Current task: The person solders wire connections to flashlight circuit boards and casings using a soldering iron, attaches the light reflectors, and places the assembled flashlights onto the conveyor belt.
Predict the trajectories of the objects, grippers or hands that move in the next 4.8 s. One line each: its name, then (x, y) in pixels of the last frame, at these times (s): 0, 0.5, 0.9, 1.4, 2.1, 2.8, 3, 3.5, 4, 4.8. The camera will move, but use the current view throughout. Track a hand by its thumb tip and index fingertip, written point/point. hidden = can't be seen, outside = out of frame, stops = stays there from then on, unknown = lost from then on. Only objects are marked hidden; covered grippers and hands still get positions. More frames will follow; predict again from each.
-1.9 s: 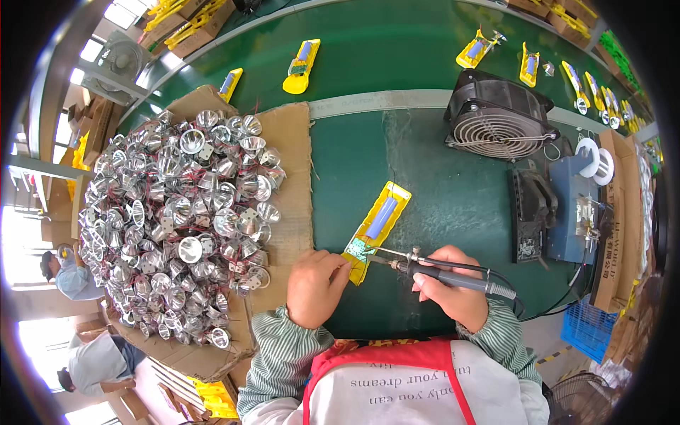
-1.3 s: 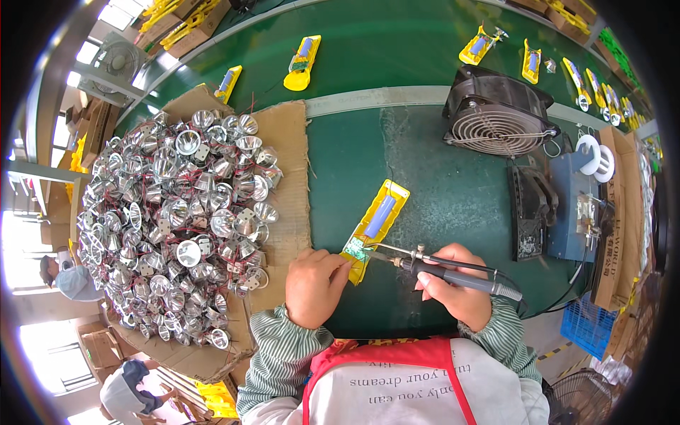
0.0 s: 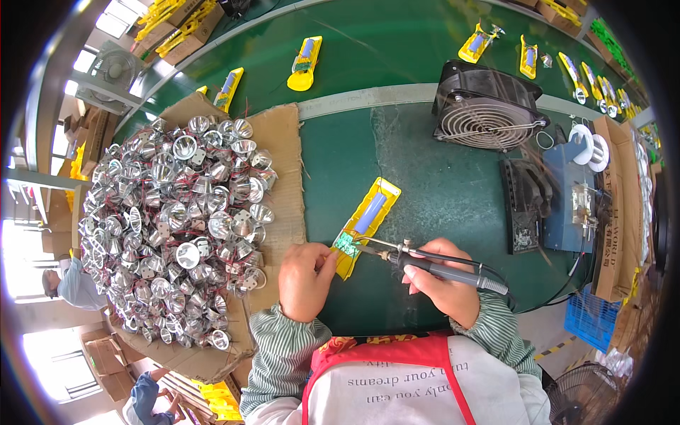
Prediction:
soldering iron: (441, 271) (434, 267) (444, 270) (482, 257) (508, 263) (477, 274) (469, 272) (467, 270) (479, 269) (490, 260)
yellow flashlight casing: (365, 226) (366, 226) (365, 227) (372, 227) (372, 236) (369, 240) (369, 240) (369, 238) (371, 240) (364, 122)
silver reflector with wires: hidden hidden hidden (323, 276) (399, 282) (396, 286) (396, 286) (396, 286) (396, 286) (396, 153)
left hand: (332, 258)/(327, 258) (335, 259)/(328, 260) (335, 258)/(328, 261) (333, 234)/(345, 211) (363, 251)/(354, 238) (367, 247)/(365, 241) (367, 250)/(367, 245) (367, 253)/(367, 247) (367, 252)/(365, 247) (333, 167)/(317, 146)
right hand: (411, 271)/(414, 260) (401, 269)/(407, 258) (414, 271)/(419, 262) (468, 256)/(474, 251) (491, 261)/(497, 253) (449, 273)/(455, 263) (440, 272)/(445, 264) (434, 270)/(440, 263) (453, 270)/(457, 260) (467, 259)/(471, 252)

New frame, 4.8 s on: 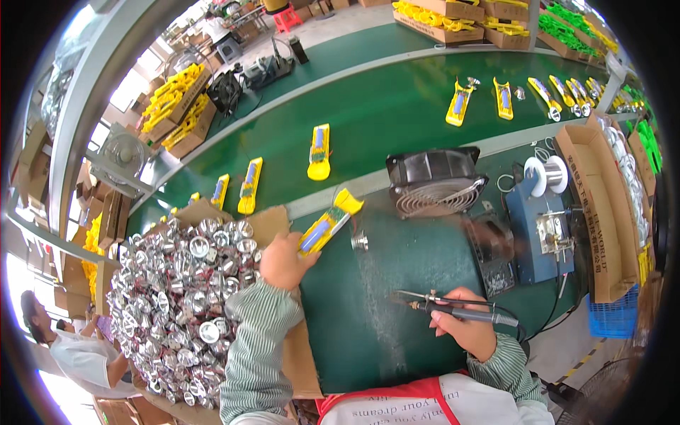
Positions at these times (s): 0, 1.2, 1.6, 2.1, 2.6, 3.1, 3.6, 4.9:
soldering iron: (459, 311) (463, 305) (458, 320) (450, 328) (425, 326) (408, 321) (407, 320) (417, 323)
yellow flashlight casing: (327, 224) (387, 140) stops
yellow flashlight casing: (319, 151) (341, 272) (340, 299) stops
silver reflector with wires: (359, 241) (418, 135) stops
left hand: (318, 255)/(303, 240) (352, 311)/(343, 281) (257, 351)/(251, 348) (229, 326)/(232, 322) (326, 320)/(323, 319) (330, 319)/(326, 320) (330, 320)/(327, 320) (321, 323)/(319, 318)
right hand: (436, 315)/(440, 308) (445, 307)/(450, 298) (439, 320)/(444, 310) (428, 330)/(432, 320) (401, 331)/(404, 321) (380, 325)/(385, 318) (380, 325)/(385, 318) (390, 328)/(394, 319)

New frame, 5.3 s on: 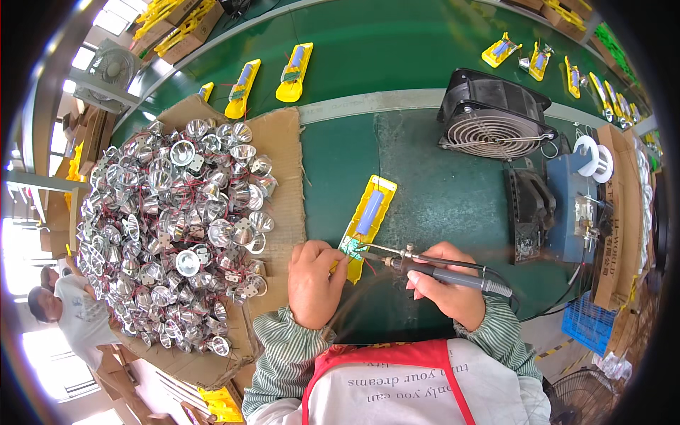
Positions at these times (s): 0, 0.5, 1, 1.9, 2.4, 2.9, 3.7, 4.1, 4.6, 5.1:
soldering iron: (446, 275) (446, 275) (467, 274) (504, 278) (476, 277) (461, 273) (478, 278) (483, 281) (489, 275) (498, 258)
yellow flashlight casing: (365, 227) (367, 228) (368, 229) (372, 250) (366, 247) (364, 243) (367, 247) (369, 254) (360, 171) (493, 46)
silver reflector with wires: hidden hidden hidden (416, 214) (417, 215) (417, 215) (417, 215) (417, 215) (418, 164) (516, 40)
left hand: (342, 263)/(341, 258) (344, 263)/(342, 259) (340, 260)/(339, 256) (348, 264)/(347, 241) (363, 251)/(361, 243) (362, 253)/(360, 248) (363, 253)/(362, 248) (353, 251)/(351, 233) (320, 208)/(309, 181) (398, 69)/(392, 42)
right hand: (412, 277)/(418, 268) (414, 275)/(419, 265) (439, 274)/(444, 263) (483, 276)/(489, 264) (449, 277)/(453, 266) (431, 274)/(436, 266) (452, 277)/(456, 265) (457, 279)/(461, 267) (463, 271)/(469, 261) (473, 252)/(477, 247)

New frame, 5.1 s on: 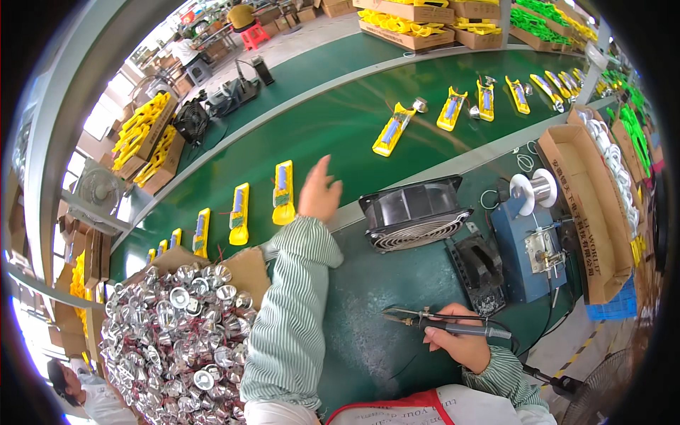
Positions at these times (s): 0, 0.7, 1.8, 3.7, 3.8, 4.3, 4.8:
soldering iron: (455, 327) (458, 334) (442, 361) (413, 361) (411, 363) (406, 363) (402, 360)
yellow flashlight casing: (283, 191) (328, 298) (332, 348) (336, 342) stops
left hand: (331, 186)/(319, 161) (331, 330)/(320, 297) (257, 365)/(256, 353) (325, 367)/(324, 363) stops
right hand: (428, 332)/(433, 325) (433, 340)/(437, 331) (417, 367)/(421, 357) (386, 368)/(390, 359) (386, 370)/(390, 361) (379, 369)/(382, 362) (374, 367)/(378, 360)

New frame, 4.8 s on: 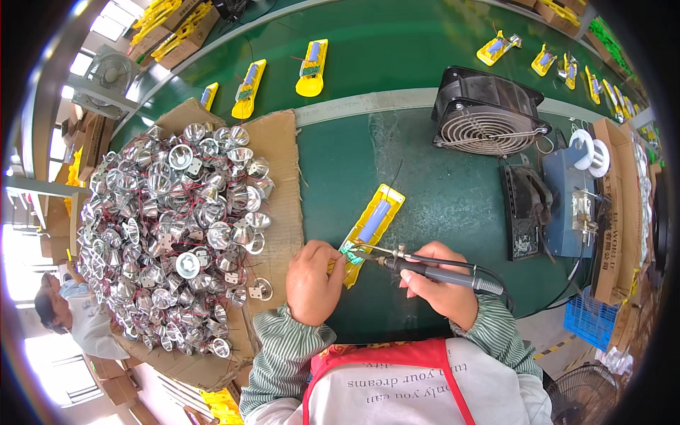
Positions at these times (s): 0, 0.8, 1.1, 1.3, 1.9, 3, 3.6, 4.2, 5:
soldering iron: (438, 273) (470, 275) (495, 275) (501, 276) (491, 282) (459, 275) (475, 275) (491, 275) (493, 252)
yellow flashlight casing: (369, 234) (373, 236) (368, 240) (372, 243) (367, 253) (361, 246) (362, 248) (364, 250) (470, 44)
left hand: (341, 261)/(337, 260) (338, 263)/(335, 259) (339, 233)/(373, 219) (352, 244)/(386, 236) (352, 257)/(349, 245) (357, 259)/(356, 255) (357, 257)/(356, 255) (331, 265)/(326, 236) (411, 59)/(390, 35)
right hand: (405, 274)/(410, 268) (442, 273)/(447, 263) (469, 270)/(474, 263) (478, 271)/(483, 263) (464, 280)/(470, 266) (426, 276)/(431, 268) unknown

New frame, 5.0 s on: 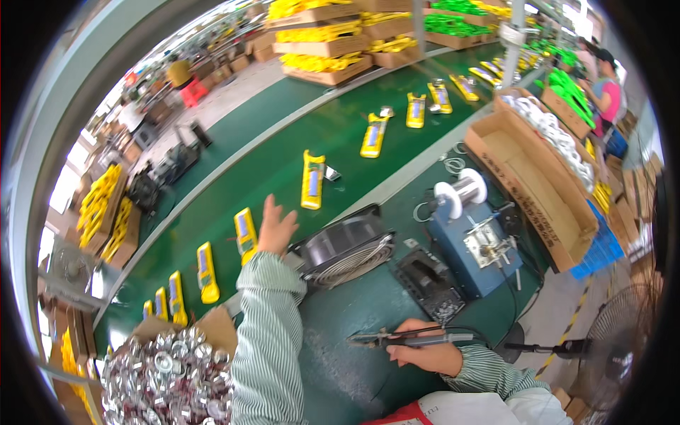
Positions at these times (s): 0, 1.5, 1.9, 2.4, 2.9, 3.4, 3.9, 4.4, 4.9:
soldering iron: (416, 340) (413, 371) (410, 373) (399, 382) (383, 380) (382, 380) (391, 380) (387, 381) (385, 381)
yellow flashlight casing: (246, 235) (246, 235) (246, 235) (246, 235) (338, 357) stops
silver reflector with wires: hidden outside (275, 411) (291, 401) (293, 395) stops
left hand: (286, 217)/(264, 201) (255, 418)/(252, 420) (263, 423)/(259, 420) (289, 413)/(286, 412) (312, 399)/(308, 399) (312, 400)/(308, 398) (312, 400)/(308, 398) (316, 404)/(315, 402) (318, 405)/(316, 402)
right hand: (392, 353)/(395, 344) (393, 380)/(395, 369) (391, 381)/(392, 372) (377, 392)/(377, 382) (360, 390)/(361, 383) (359, 391)/(361, 383) (368, 391)/(370, 384) (363, 393)/(365, 387) (363, 394)/(364, 386)

